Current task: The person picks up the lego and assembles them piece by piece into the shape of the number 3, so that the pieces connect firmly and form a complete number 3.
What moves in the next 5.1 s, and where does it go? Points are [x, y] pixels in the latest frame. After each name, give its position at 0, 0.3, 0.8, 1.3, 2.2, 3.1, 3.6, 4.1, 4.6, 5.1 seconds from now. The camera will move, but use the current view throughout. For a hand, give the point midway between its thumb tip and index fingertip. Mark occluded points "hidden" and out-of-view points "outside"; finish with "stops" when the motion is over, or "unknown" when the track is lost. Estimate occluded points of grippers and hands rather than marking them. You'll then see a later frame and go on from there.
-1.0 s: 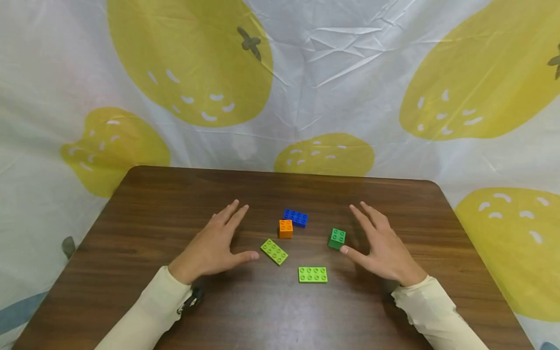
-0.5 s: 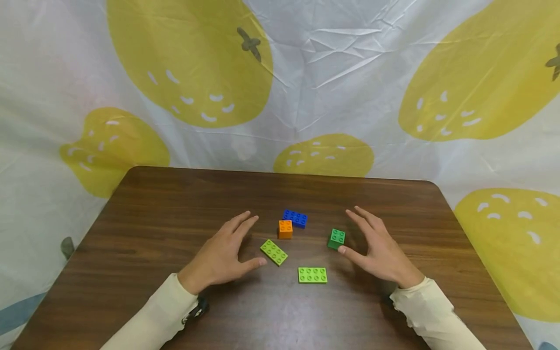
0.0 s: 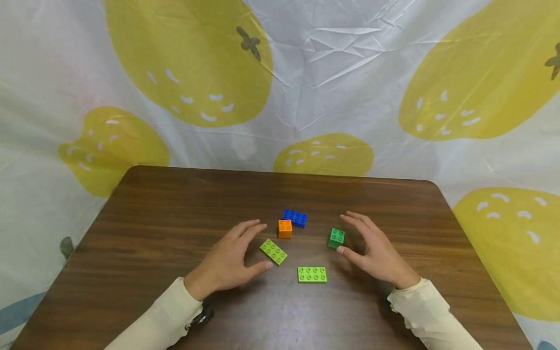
green square brick: [336, 238] [336, 238] [336, 238] [336, 238] [336, 238] [335, 238] [335, 238] [335, 237] [335, 240] [328, 249]
left hand: [273, 240] [278, 246] [289, 256] [297, 264] [305, 270] [307, 269] [305, 270] stops
right hand: [339, 229] [338, 230] [340, 232] [340, 231] [340, 234] [338, 234] [336, 234] [337, 232] [337, 236] [330, 244]

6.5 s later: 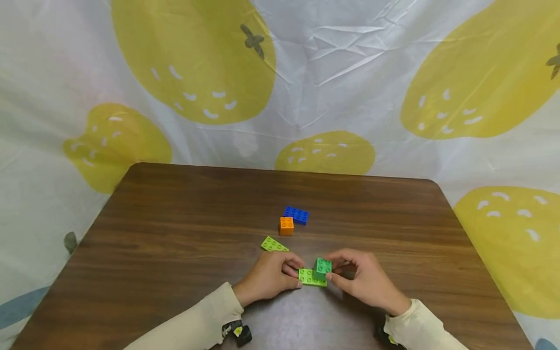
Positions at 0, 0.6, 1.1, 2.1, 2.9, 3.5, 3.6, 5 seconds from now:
right hand: [325, 263] [325, 267] [324, 269] [324, 269] [324, 270] [324, 267] [324, 264] [315, 226]

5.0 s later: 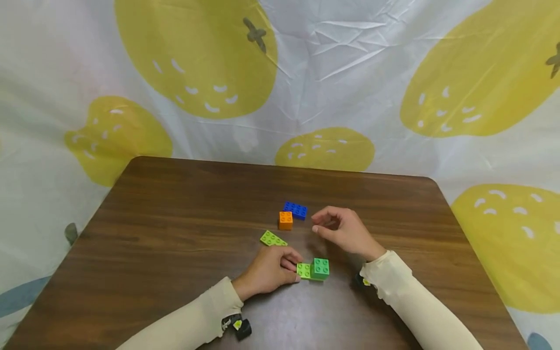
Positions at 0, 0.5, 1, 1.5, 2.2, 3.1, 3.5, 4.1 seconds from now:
blue rectangular brick: [296, 210] [296, 210] [296, 210] [296, 210] [296, 211] [301, 209] [303, 209] [311, 210]
right hand: [314, 221] [310, 213] [307, 208] [303, 208] [301, 209] [307, 207] [310, 207] [317, 209]

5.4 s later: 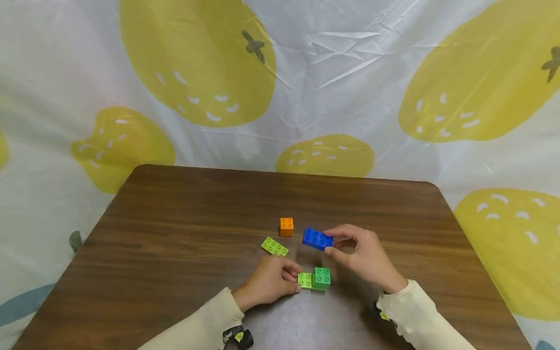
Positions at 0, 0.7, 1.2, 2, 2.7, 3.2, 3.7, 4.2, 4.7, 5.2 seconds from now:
blue rectangular brick: [318, 239] [316, 252] [317, 260] [318, 272] stops
right hand: [326, 239] [324, 252] [326, 260] [325, 270] stops

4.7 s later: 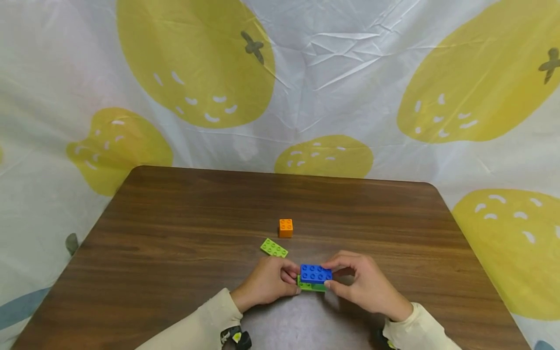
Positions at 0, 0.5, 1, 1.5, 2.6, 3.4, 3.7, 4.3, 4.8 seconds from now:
right hand: [323, 272] [322, 272] [322, 271] [321, 271] [318, 249] [302, 234] [299, 227] [294, 223] [292, 223]

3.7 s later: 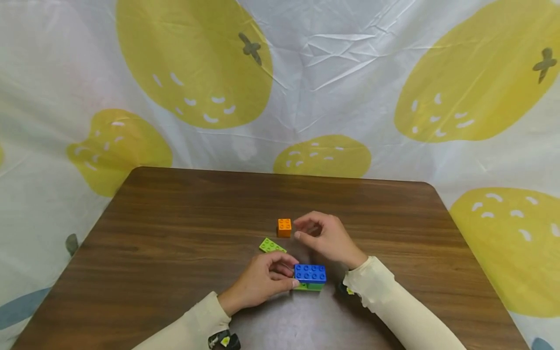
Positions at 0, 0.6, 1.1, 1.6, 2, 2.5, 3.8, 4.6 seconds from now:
orange square brick: [284, 227] [284, 227] [284, 228] [284, 229] [284, 228] [287, 228] [301, 235] [311, 244]
right hand: [297, 227] [292, 223] [291, 222] [290, 222] [288, 224] [292, 223] [305, 230] [313, 239]

